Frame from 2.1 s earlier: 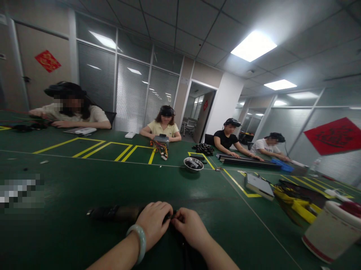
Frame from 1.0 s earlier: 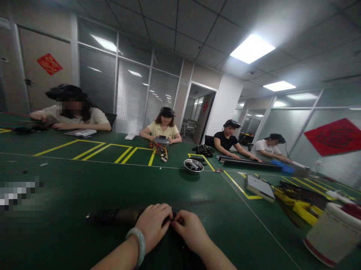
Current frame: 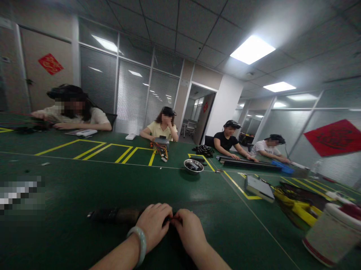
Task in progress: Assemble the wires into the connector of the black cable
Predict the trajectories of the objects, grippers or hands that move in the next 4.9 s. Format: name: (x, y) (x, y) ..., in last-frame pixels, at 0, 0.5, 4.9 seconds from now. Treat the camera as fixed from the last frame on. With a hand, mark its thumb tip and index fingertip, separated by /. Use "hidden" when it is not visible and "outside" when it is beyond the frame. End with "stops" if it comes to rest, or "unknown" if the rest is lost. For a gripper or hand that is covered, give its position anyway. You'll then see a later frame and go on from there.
left hand: (166, 222)/(171, 220) (166, 222)/(171, 219) (159, 250)/(165, 242)

